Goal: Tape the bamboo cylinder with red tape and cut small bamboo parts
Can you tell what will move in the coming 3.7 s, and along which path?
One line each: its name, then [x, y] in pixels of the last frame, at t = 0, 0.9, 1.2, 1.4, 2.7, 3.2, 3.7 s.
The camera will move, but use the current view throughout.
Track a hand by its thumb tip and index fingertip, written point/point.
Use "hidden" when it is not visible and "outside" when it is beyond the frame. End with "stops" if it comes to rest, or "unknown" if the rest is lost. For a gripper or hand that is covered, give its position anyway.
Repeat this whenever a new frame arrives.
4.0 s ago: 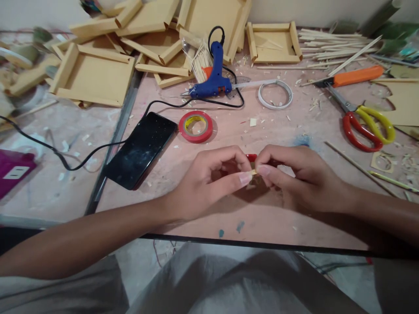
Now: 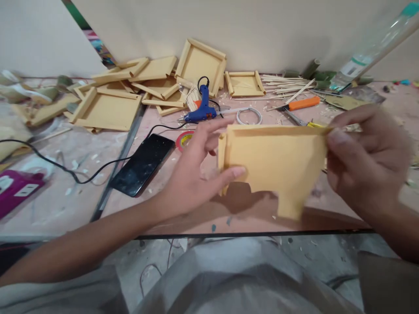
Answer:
notched yellow cardboard sheet: [275, 163] [236, 205] [229, 197] [230, 196] [224, 183] stops
red and yellow scissors: [304, 122] [304, 122] [304, 122] [307, 133] hidden hidden [296, 184]
left hand: [243, 168]/[232, 127] [230, 156]/[222, 172] [224, 153]/[211, 171] [223, 150]/[209, 169] [202, 132]/[198, 153] stops

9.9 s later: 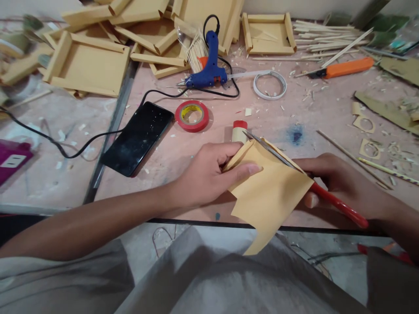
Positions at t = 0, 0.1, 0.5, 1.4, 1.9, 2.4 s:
bamboo cylinder with red tape: [240, 132] [240, 132] [240, 132] [240, 132] [240, 132] [260, 100]
notched yellow cardboard sheet: [268, 192] [268, 190] [255, 114] [284, 65] stops
red and yellow scissors: [311, 184] [310, 183] [345, 136] [391, 104] [386, 101] [386, 101]
narrow yellow cardboard strip: hidden [285, 151] [285, 151] [352, 123] [250, 190] [248, 170]
left hand: [265, 167]/[246, 177] [266, 171]/[249, 178] [239, 80]/[226, 93] [322, 124]/[319, 126] [248, 174]/[241, 172] [234, 158]/[243, 149]
right hand: [290, 202]/[279, 193] [292, 201]/[282, 193] [327, 151]/[333, 162] [385, 97]/[415, 84] [283, 135]/[272, 126] [259, 112]/[250, 102]

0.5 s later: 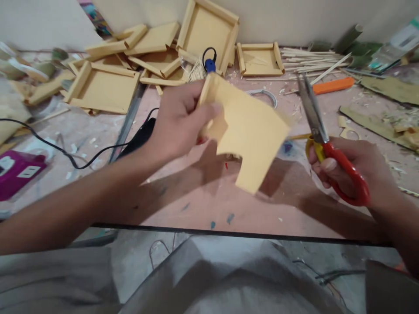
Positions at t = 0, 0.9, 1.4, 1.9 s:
bamboo cylinder with red tape: [233, 146] [233, 146] [233, 146] [250, 117]
notched yellow cardboard sheet: [247, 129] [274, 85] stops
red and yellow scissors: [326, 148] [374, 117] [369, 115] [369, 115]
narrow yellow cardboard strip: [299, 137] [358, 136] [247, 203] [237, 175]
left hand: [230, 103]/[220, 113] [310, 136]/[309, 137] [242, 183]/[237, 181] [229, 168]/[239, 160]
right hand: [310, 162]/[319, 172] [368, 112]/[394, 100] [273, 147]/[263, 139] [252, 127]/[243, 118]

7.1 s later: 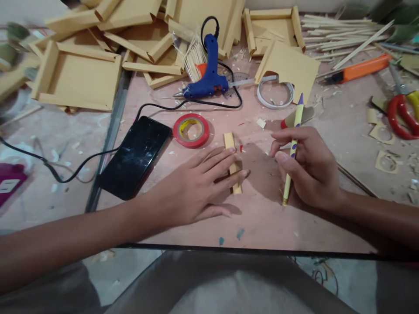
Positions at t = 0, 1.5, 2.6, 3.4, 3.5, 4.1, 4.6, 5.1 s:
yellow and purple pencil: [293, 150] [308, 172] [305, 173] [305, 173] [304, 172] [306, 172] [307, 173] [306, 176]
left hand: [234, 218]/[250, 173] [228, 228]/[246, 193] unknown
right hand: [276, 156]/[271, 137] [271, 169]/[254, 181] [270, 170]/[256, 183] [270, 170]/[259, 183] [269, 169]/[257, 182] [269, 170]/[261, 185] [270, 170]/[260, 187] [270, 172]/[260, 190]

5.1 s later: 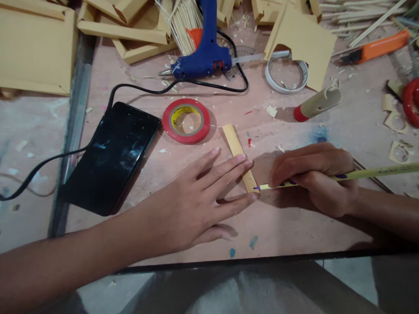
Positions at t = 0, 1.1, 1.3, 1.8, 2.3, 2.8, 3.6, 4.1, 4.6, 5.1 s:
right hand: [288, 171]/[278, 193] [288, 168]/[275, 184] [287, 166]/[273, 184] [287, 167]/[274, 184] [286, 168]/[274, 186] [286, 165]/[273, 183] [286, 167]/[274, 186] [285, 169]/[275, 190] stops

